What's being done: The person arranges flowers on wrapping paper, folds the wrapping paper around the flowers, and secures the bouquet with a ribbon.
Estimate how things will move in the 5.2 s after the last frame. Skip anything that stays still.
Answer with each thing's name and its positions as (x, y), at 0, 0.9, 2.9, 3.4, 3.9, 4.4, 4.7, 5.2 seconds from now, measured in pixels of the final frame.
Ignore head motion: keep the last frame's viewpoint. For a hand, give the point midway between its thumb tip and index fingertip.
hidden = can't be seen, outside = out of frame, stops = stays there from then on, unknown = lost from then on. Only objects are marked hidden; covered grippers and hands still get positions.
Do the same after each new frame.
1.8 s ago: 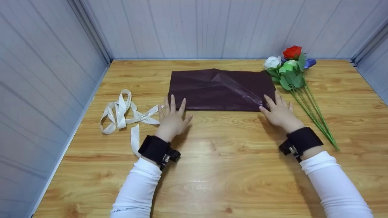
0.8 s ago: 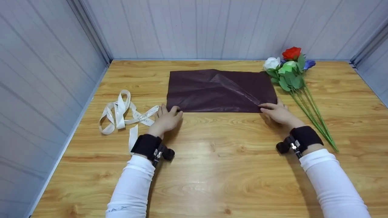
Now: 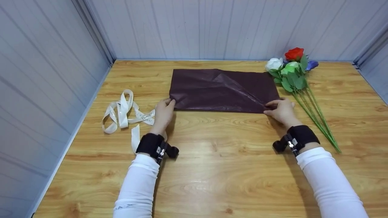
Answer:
dark red wrapping paper: (224, 91) (223, 91) (223, 107) (224, 114) stops
left hand: (171, 98) (171, 101) (157, 100) (165, 105) (176, 115) (189, 132) (201, 143) (210, 150)
right hand: (264, 107) (274, 96) (281, 103) (273, 111) (261, 120) (257, 121) (256, 121) (253, 118)

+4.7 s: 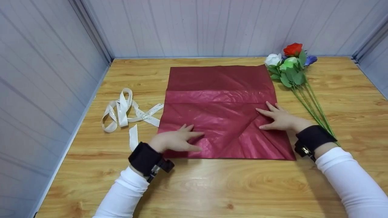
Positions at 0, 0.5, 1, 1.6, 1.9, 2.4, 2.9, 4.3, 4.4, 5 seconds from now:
left hand: (201, 140) (210, 146) (212, 146) (207, 145) (203, 141) (192, 130) (184, 121) (213, 144) (215, 145) (216, 146)
right hand: (256, 117) (253, 115) (249, 116) (249, 117) (249, 119) (249, 126) (246, 133) (242, 132) stops

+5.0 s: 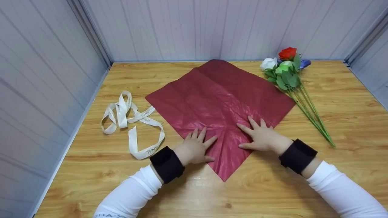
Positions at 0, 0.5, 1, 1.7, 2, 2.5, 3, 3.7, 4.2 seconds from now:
red rose: (298, 77) (298, 77) (298, 77) (298, 77) (298, 77) (299, 75) (300, 75) (306, 63) (298, 44)
right hand: (237, 133) (241, 127) (271, 115) (304, 110) (312, 114) (322, 121) (319, 119) (313, 111) (302, 100)

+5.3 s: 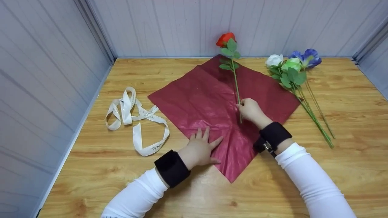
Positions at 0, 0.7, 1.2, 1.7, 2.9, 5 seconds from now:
red rose: (233, 67) (225, 76) stops
blue iris flower: (306, 73) (306, 73) (306, 73) (306, 73) (306, 73) (318, 76)
right hand: (237, 107) (232, 112) (233, 113) (237, 113) (283, 97) (321, 122)

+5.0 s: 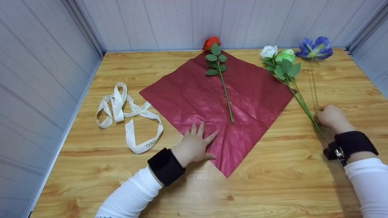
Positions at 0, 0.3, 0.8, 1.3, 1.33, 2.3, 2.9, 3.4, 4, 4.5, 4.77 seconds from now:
blue iris flower: (313, 68) (317, 60) (299, 29) (243, 34) (238, 36) (213, 65) (212, 68) stops
right hand: (315, 113) (312, 104) (285, 95) (250, 98) (248, 99) (231, 112) (231, 114) (231, 113) (236, 112) (259, 113) (281, 113)

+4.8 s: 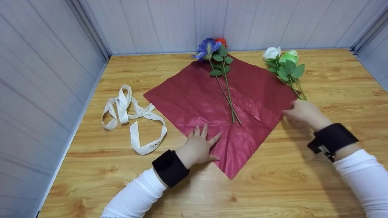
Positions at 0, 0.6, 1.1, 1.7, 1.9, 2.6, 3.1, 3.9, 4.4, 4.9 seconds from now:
light green flower: (295, 75) (295, 75) (295, 70) (292, 64) (295, 41) (258, 30) (240, 54) (233, 71) stops

